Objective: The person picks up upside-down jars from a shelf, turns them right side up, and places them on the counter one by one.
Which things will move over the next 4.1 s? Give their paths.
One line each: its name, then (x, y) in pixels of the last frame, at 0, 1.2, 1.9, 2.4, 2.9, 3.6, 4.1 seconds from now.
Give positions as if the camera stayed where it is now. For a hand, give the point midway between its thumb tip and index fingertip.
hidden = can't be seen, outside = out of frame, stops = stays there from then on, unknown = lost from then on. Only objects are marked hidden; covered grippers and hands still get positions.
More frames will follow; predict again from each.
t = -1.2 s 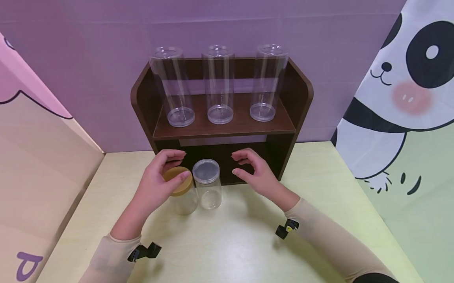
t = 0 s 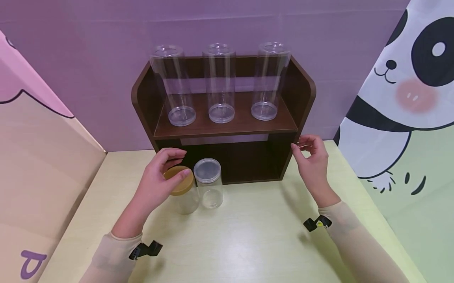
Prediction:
tall clear plastic jar: (175, 86) (175, 86) (175, 85) (177, 85) (178, 87) (183, 104) (195, 122)
left hand: (182, 163) (175, 122) (170, 96) (170, 93) (171, 95) (176, 112) (187, 132)

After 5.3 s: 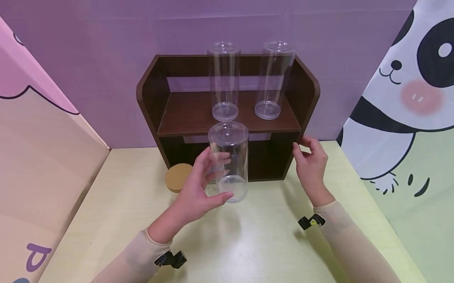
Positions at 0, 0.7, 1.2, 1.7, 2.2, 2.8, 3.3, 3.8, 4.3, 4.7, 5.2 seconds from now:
tall clear plastic jar: (230, 162) (235, 167) (241, 175) (242, 177) (244, 177) (251, 176) (241, 175) (231, 173) (232, 173) (231, 173) (232, 176)
left hand: (219, 169) (223, 173) (228, 179) (230, 182) (235, 189) (230, 193) (211, 187) (194, 174) (194, 171) (195, 166) (213, 164)
right hand: (288, 141) (273, 144) (240, 147) (237, 154) (238, 153) (258, 151) (266, 159) (261, 168) (259, 172) (255, 178) (247, 189)

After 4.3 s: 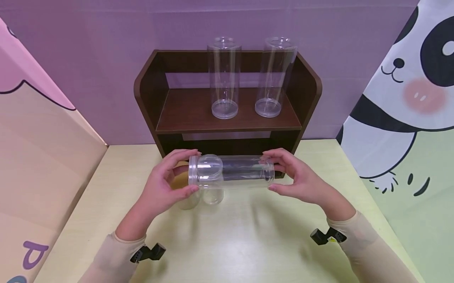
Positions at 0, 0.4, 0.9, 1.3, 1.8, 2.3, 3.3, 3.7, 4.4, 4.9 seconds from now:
tall clear plastic jar: (231, 171) (231, 172) (232, 176) (237, 180) (241, 183) (242, 183) (243, 182) (246, 180) (238, 176) (236, 176)
left hand: (193, 169) (194, 164) (212, 162) (228, 165) (238, 168) (240, 168) (210, 162) (188, 159) (179, 159) (179, 159)
right hand: (259, 170) (255, 177) (246, 187) (241, 192) (239, 194) (238, 192) (239, 194) (241, 189) (235, 186) (234, 187)

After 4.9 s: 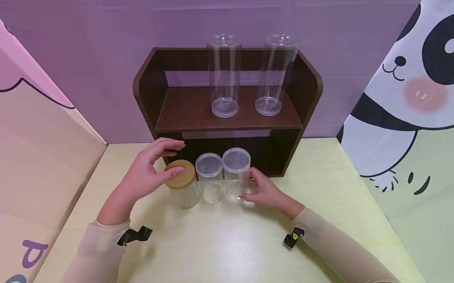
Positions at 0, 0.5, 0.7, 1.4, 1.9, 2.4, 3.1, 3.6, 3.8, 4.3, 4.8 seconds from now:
left hand: (179, 158) (179, 158) (179, 159) (180, 159) (180, 159) (181, 159) (182, 159) (183, 158) (186, 155) (200, 121) (210, 93)
right hand: (234, 186) (234, 186) (233, 187) (233, 187) (239, 185) (274, 160) (290, 135) stops

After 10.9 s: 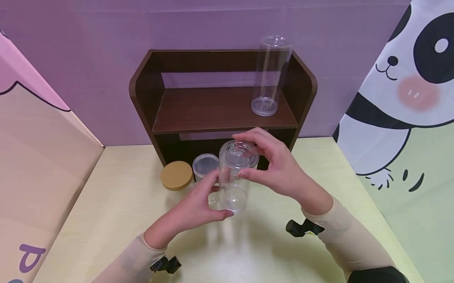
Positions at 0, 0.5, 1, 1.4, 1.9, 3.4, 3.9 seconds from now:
tall clear plastic jar: (236, 178) (239, 178) (239, 179) (231, 178) (228, 175) (233, 186) (233, 188)
left hand: (226, 192) (224, 193) (210, 190) (196, 181) (191, 174) (228, 172) (234, 172)
right hand: (227, 156) (237, 153) (259, 158) (259, 167) (256, 171) (235, 197) (231, 193)

